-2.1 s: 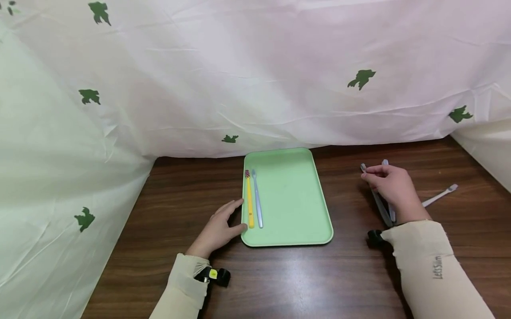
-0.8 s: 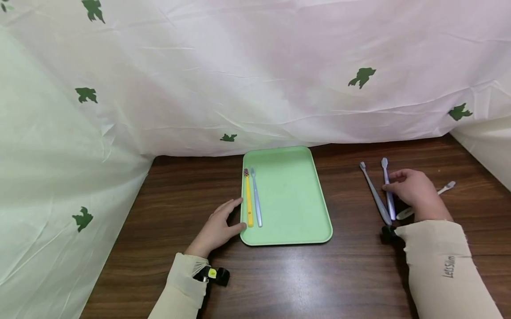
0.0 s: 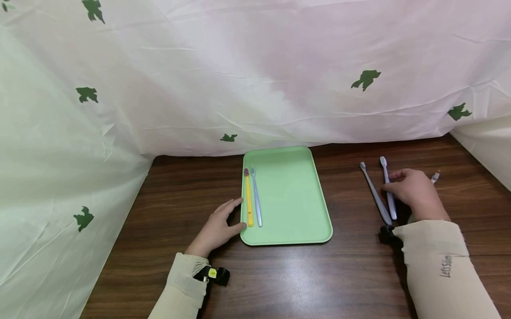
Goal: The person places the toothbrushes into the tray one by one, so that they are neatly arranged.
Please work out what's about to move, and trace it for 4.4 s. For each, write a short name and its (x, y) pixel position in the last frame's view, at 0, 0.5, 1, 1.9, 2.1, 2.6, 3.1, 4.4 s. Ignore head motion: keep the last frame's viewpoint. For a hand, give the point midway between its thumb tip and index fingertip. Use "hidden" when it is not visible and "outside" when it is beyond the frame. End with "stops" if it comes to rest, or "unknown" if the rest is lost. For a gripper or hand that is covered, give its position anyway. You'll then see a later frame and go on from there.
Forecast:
light lavender toothbrush: (389, 189) (381, 183) (364, 181) (338, 181) (329, 181) (313, 180) (292, 188) (268, 193)
right hand: (396, 184) (387, 179) (369, 177) (341, 178) (334, 179) (315, 177) (294, 185) (269, 190)

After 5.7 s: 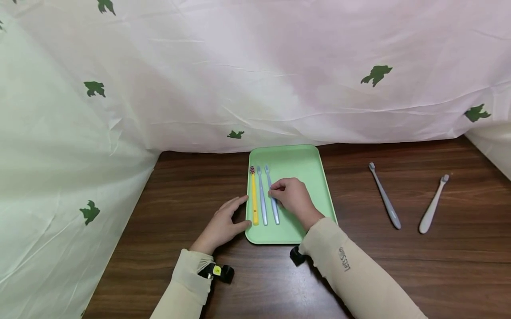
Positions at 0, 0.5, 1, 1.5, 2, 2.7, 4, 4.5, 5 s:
right hand: (272, 194) (274, 197) (281, 199) (295, 203) (302, 198) (313, 192) (340, 194) (353, 188) (365, 185)

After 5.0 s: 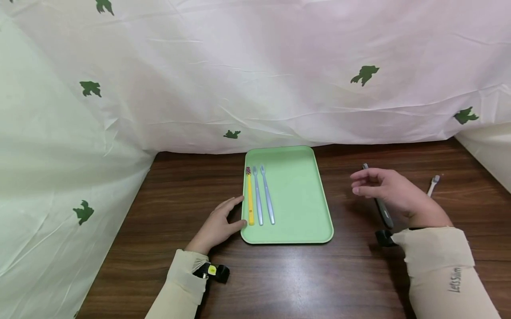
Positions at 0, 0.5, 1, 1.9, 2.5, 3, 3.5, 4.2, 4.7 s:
right hand: (359, 185) (366, 181) (374, 177) (376, 183) (379, 188) (381, 191) (379, 192) (377, 192) (371, 191)

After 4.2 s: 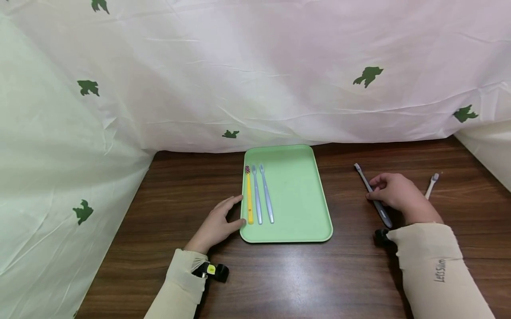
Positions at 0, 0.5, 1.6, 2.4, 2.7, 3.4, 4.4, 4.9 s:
dark grey toothbrush: (373, 195) (367, 192) (348, 190) (344, 190) (336, 190) (312, 189) (296, 188) (293, 186)
right hand: (376, 191) (370, 189) (349, 186) (346, 186) (338, 187) (315, 184) (297, 184) (294, 183)

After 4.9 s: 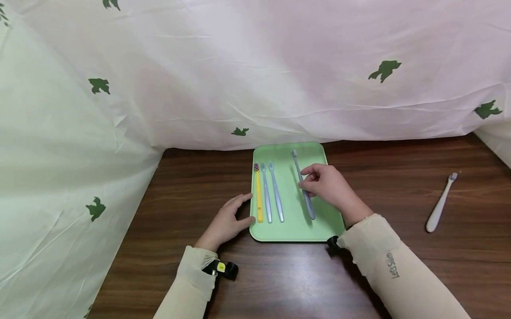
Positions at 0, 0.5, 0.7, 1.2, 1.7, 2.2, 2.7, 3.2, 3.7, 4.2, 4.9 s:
dark grey toothbrush: (303, 185) (295, 187) (294, 187) (288, 190) stops
right hand: (305, 181) (297, 183) (295, 183) (290, 185) (290, 188) (288, 188) (295, 184) (316, 189) (342, 195) (359, 189) (385, 183)

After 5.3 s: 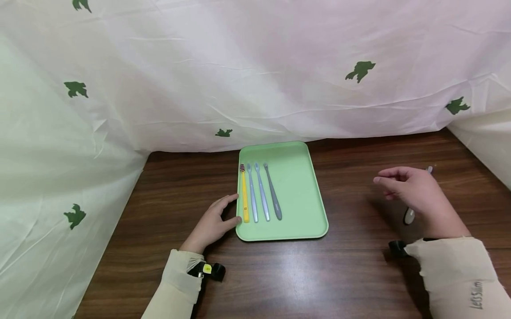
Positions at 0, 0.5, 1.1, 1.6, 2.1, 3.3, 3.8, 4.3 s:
white toothbrush: (419, 194) (419, 194) (420, 194) (418, 195) hidden (418, 201) (414, 198) (409, 196)
right hand: (382, 177) (401, 180) (422, 188) (422, 192) unknown

